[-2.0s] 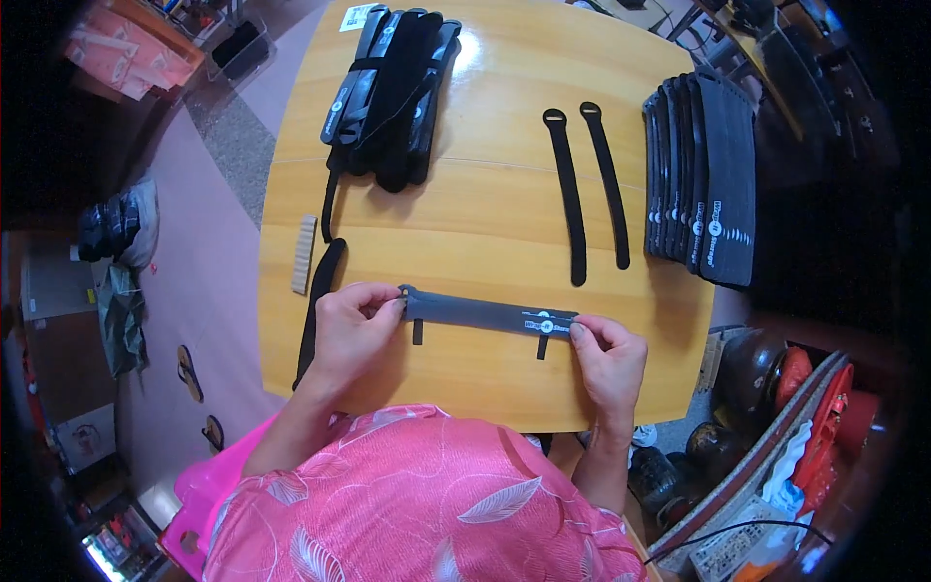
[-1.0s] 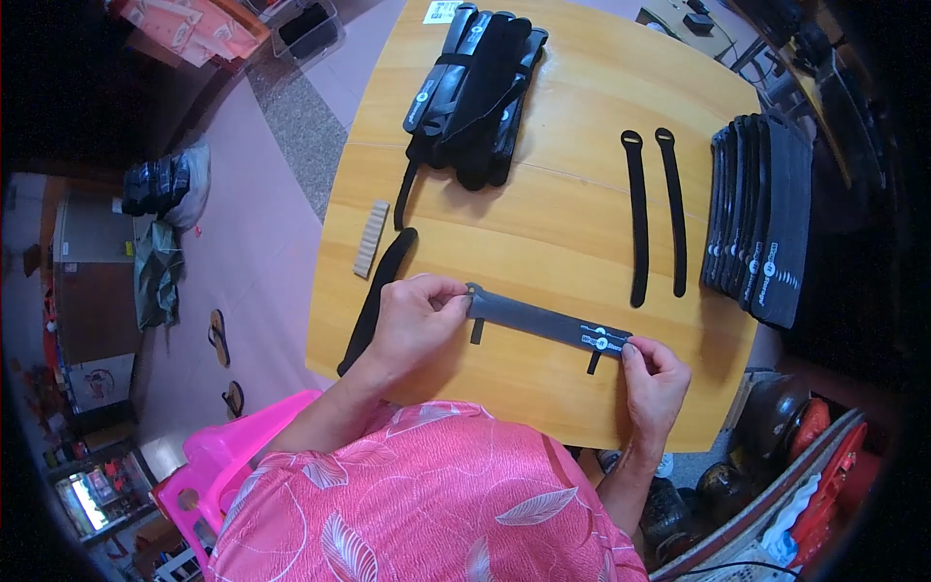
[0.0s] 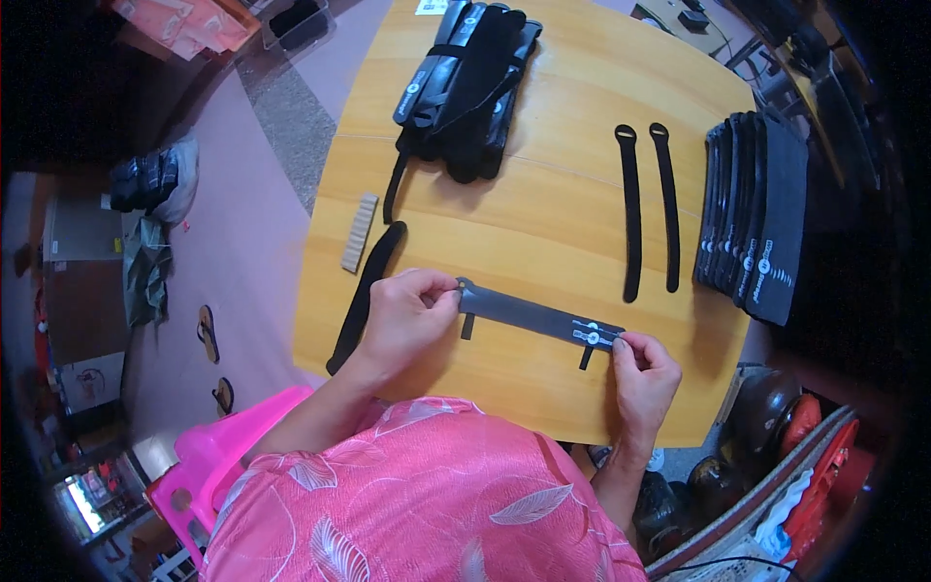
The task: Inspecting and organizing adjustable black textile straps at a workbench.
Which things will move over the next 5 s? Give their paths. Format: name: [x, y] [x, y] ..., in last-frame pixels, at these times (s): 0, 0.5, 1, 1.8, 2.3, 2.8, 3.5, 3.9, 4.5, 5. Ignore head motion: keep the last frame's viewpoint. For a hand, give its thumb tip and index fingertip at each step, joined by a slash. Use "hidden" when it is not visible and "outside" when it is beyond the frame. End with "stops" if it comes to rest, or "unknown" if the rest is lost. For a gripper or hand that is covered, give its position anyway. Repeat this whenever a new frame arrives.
black strap with white logo: [633, 212] [633, 212] [633, 212] [633, 212] [633, 212] [633, 212] [522, 304] [492, 369] [535, 349] [535, 328]
left hand: [452, 294]/[451, 288] [449, 293]/[448, 286] [448, 290]/[446, 284] [475, 357]/[484, 317] [454, 342]/[463, 306] [450, 337]/[459, 300] [425, 339]/[427, 299] [434, 329]/[435, 323] [446, 327]/[449, 323] [443, 305]/[448, 302]
right hand: [621, 343]/[623, 338] [621, 342]/[624, 338] [615, 342]/[619, 338] [621, 337]/[627, 340] [505, 363]/[519, 323] [590, 356]/[605, 325] [586, 353]/[584, 345] [552, 410]/[552, 407] [623, 376]/[622, 379] [625, 350]/[620, 354]

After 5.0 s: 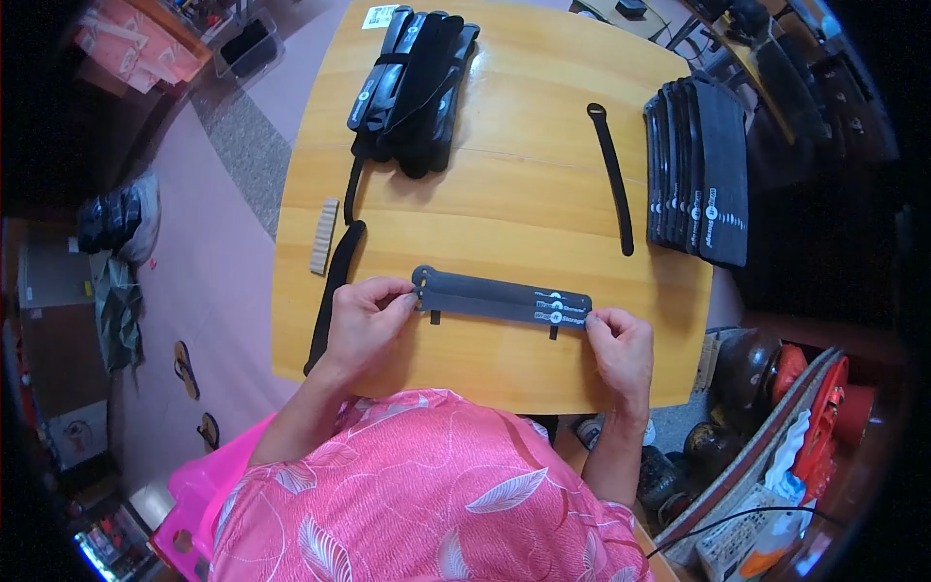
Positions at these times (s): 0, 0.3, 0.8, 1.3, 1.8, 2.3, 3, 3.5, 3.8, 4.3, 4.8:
black strap with white logo: [615, 178] [615, 178] [615, 178] [615, 178] [615, 178] [615, 178] [615, 178] [615, 178] [615, 178] [603, 149] [463, 359]
left hand: [411, 297]/[415, 294] [414, 298]/[414, 292] [417, 297]/[416, 292] [411, 292]/[412, 292] [415, 295]/[414, 289] [416, 291]/[412, 288] [413, 313]/[406, 287] [430, 334]/[437, 289] [399, 334]/[407, 299] [392, 335]/[392, 323] [417, 351]/[421, 340]
right hand: [593, 318]/[589, 324] [595, 317]/[592, 320] [595, 316]/[594, 320] [591, 317]/[589, 320] [595, 317]/[595, 322] [591, 316]/[593, 324] [564, 319]/[577, 300] [553, 348]/[572, 308] [593, 271]/[606, 240] [618, 176]/[622, 175] [512, 369]/[509, 365]

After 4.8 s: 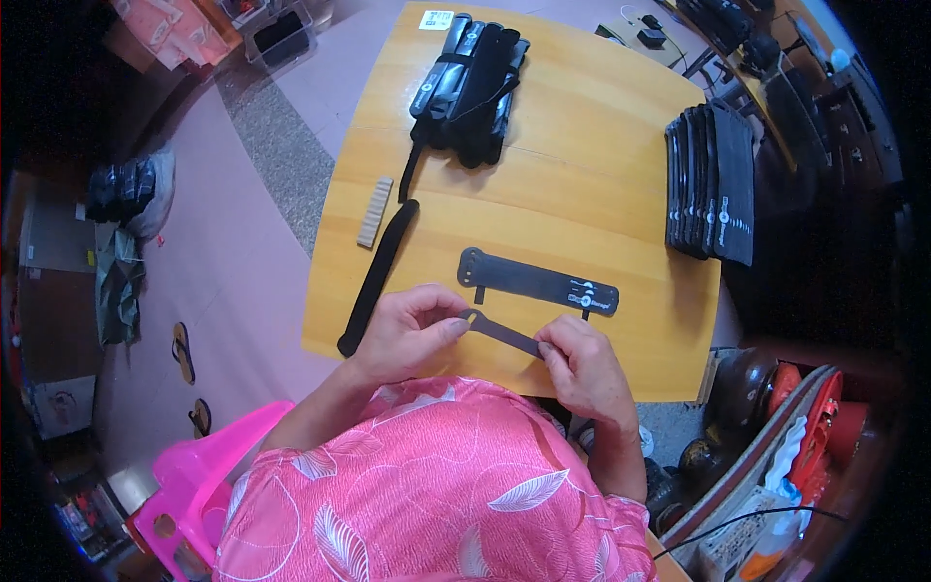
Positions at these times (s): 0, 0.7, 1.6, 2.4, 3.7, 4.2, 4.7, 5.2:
black strap with white logo: [506, 335] [538, 327] [540, 286] [549, 281] [550, 292] [555, 352] stops
thin stack of black straps: [378, 276] [378, 276] [378, 276] [378, 276] [378, 276] [378, 276] [396, 233] [436, 317]
left hand: [462, 325]/[466, 316] [456, 312]/[460, 308] [451, 285]/[450, 282] [453, 282]/[452, 281] [462, 304]/[462, 276] [485, 338]/[486, 284] [407, 251]/[393, 234] [451, 338]/[463, 303]
right hand: [548, 349]/[546, 345] [608, 354]/[604, 350] [609, 319]/[607, 315] [612, 322]/[609, 316] [600, 319]/[617, 296] [562, 342]/[586, 300] [534, 303]/[531, 278] [475, 308]/[475, 282]

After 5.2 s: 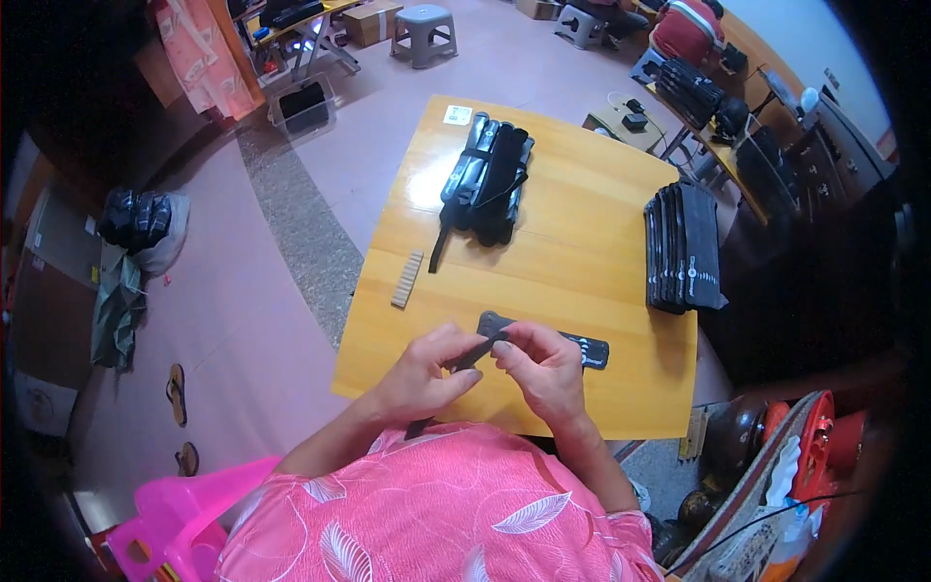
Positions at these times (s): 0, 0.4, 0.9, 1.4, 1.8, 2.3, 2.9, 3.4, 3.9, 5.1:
thin stack of black straps: [465, 359] [469, 366] [500, 363] [500, 352] [490, 346] [273, 280] [408, 354] [446, 391] [470, 372] [482, 371]
black strap with slotted head: hidden hidden hidden hidden hidden [616, 325] [595, 238] stops
left hand: [478, 376]/[488, 348] [496, 373]/[501, 358] [506, 375]/[510, 356] [498, 360]/[505, 354] [500, 351]/[502, 349] [243, 241]/[255, 240] [420, 305]/[430, 301] [488, 361]/[498, 353] [499, 376]/[508, 362] [510, 377]/[511, 361]
right hand: [499, 350]/[498, 331] [506, 364]/[501, 349] [513, 367]/[507, 366] [514, 355]/[515, 364] [511, 344]/[512, 363] [697, 343]/[688, 336] [617, 283]/[607, 289] [511, 358]/[508, 361] [510, 369]/[504, 372] [520, 362]/[516, 369]

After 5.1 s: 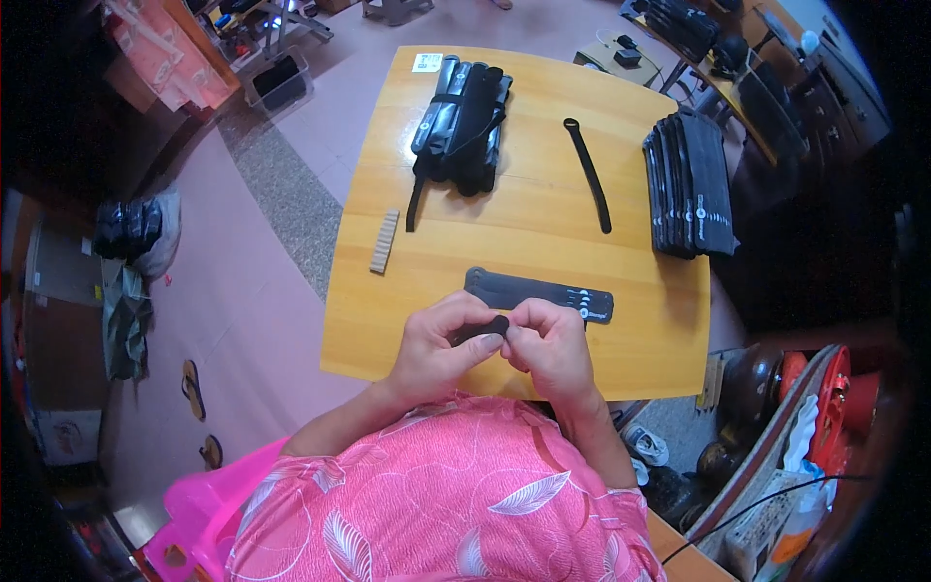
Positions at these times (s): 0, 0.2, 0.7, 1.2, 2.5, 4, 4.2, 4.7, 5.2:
thin stack of black straps: [468, 336] [469, 342] [489, 316] [301, 276] [424, 345] [493, 326] [492, 322] [484, 321] [305, 322]
black strap with slotted head: hidden hidden hidden [536, 338] [534, 171] stops
left hand: [497, 342]/[498, 324] [498, 344]/[500, 327] [482, 312]/[491, 318] [260, 226]/[265, 230] [445, 293]/[460, 280] [493, 328]/[499, 321] [489, 321]/[495, 316] [481, 313]/[485, 315] [264, 247]/[273, 250]
right hand: [509, 325]/[505, 332] [509, 330]/[506, 341] [502, 321]/[501, 333] [634, 360]/[628, 363] [567, 252]/[565, 274] [506, 327]/[503, 338] [503, 323]/[500, 336] [487, 320]/[500, 339] [704, 399]/[694, 406]

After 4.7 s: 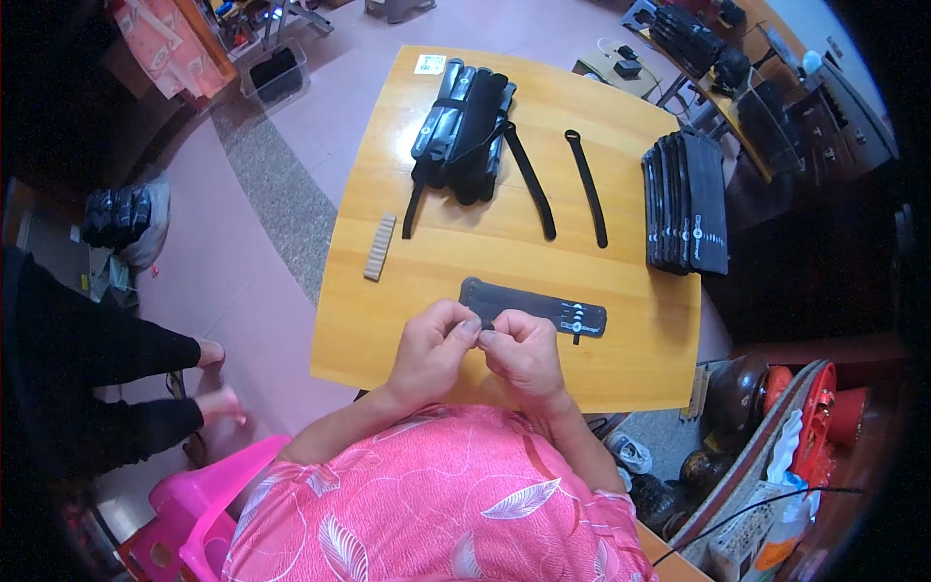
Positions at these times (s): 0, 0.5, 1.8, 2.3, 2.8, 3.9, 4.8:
thin stack of black straps: [477, 332] [294, 323] [404, 289] stops
black strap with white logo: hidden [621, 340] [501, 347] [527, 343] [528, 332] [529, 334] [523, 329]
left hand: [477, 325]/[480, 327] [255, 247]/[264, 250] [460, 311]/[470, 300] [457, 330]/[458, 323] [456, 318]/[454, 315] [456, 319]/[453, 313] [451, 316]/[446, 311]
right hand: [482, 333]/[495, 352] [696, 419]/[685, 423] [573, 377]/[567, 363] [598, 354]/[597, 343] [601, 338]/[598, 335] stops

